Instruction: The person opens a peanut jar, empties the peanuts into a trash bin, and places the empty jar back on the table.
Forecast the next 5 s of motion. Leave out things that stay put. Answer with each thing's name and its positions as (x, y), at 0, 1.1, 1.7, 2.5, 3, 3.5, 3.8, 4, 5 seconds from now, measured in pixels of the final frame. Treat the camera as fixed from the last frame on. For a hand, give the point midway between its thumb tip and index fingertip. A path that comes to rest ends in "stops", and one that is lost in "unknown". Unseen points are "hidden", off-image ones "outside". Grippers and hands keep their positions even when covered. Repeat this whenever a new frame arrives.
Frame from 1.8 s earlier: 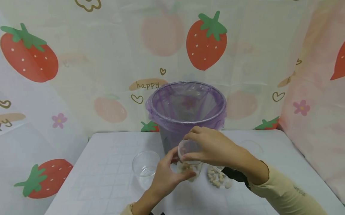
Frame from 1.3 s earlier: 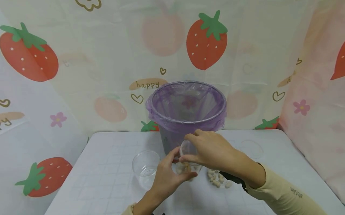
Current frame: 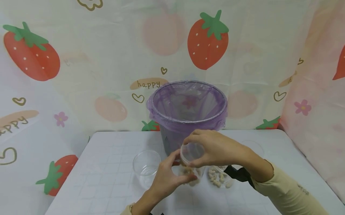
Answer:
clear round jar lid: (194, 152) (199, 148) (201, 146) (206, 140) (212, 133) (221, 123) (229, 119) (235, 116) (263, 115)
right hand: (184, 153) (190, 148) (192, 147) (196, 142) (202, 134) (209, 124) (216, 120) (223, 117) (248, 114)

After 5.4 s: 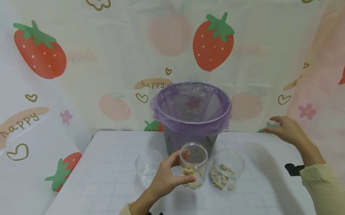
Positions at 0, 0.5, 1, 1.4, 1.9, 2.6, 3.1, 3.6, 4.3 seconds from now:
clear round jar lid: (271, 126) (279, 139) (280, 152) (278, 158) (277, 161) stops
right hand: (257, 123) (265, 136) (267, 147) (265, 152) (264, 155) (263, 155) (268, 149) (269, 145) (268, 131)

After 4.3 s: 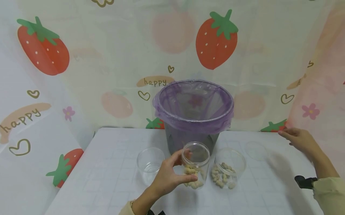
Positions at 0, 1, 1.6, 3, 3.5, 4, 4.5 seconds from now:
clear plastic peanut jar: (195, 165) (196, 166) (197, 166) (197, 166) (193, 161) (184, 153) (166, 137)
left hand: (191, 159) (191, 160) (191, 160) (192, 160) (188, 155) (181, 147) (164, 133)
right hand: (270, 131) (257, 113) (245, 105) (225, 100) stops

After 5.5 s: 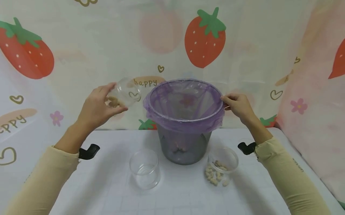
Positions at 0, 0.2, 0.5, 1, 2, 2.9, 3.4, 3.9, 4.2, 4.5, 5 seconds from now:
clear plastic peanut jar: (123, 94) (122, 93) (125, 87) (134, 86) (139, 87) (141, 88) (141, 87) (144, 87) (145, 87) stops
left hand: (123, 98) (123, 96) (125, 90) (137, 88) (142, 90) (144, 91) (143, 90) (146, 89) (148, 90) stops

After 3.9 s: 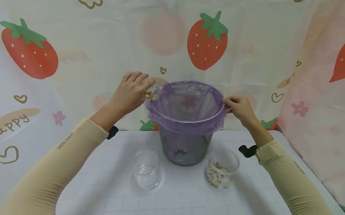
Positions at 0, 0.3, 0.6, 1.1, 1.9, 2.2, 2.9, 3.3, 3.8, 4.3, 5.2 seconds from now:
clear plastic peanut jar: (146, 88) (148, 88) (149, 88) (149, 88) (149, 88) (149, 88) (150, 87) (150, 86) (150, 84) (151, 81) (153, 80)
left hand: (149, 90) (151, 91) (151, 90) (153, 91) (153, 90) (153, 90) (153, 91) (152, 91) (151, 87) (154, 86) (155, 86)

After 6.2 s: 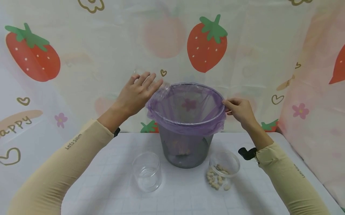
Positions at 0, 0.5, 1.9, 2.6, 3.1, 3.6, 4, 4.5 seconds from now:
clear plastic peanut jar: (151, 84) (153, 87) (151, 92) (151, 91) (151, 92) (148, 93) (146, 97) (145, 112)
left hand: (154, 88) (154, 90) (152, 95) (152, 94) (149, 95) (145, 95) (143, 99) (144, 112)

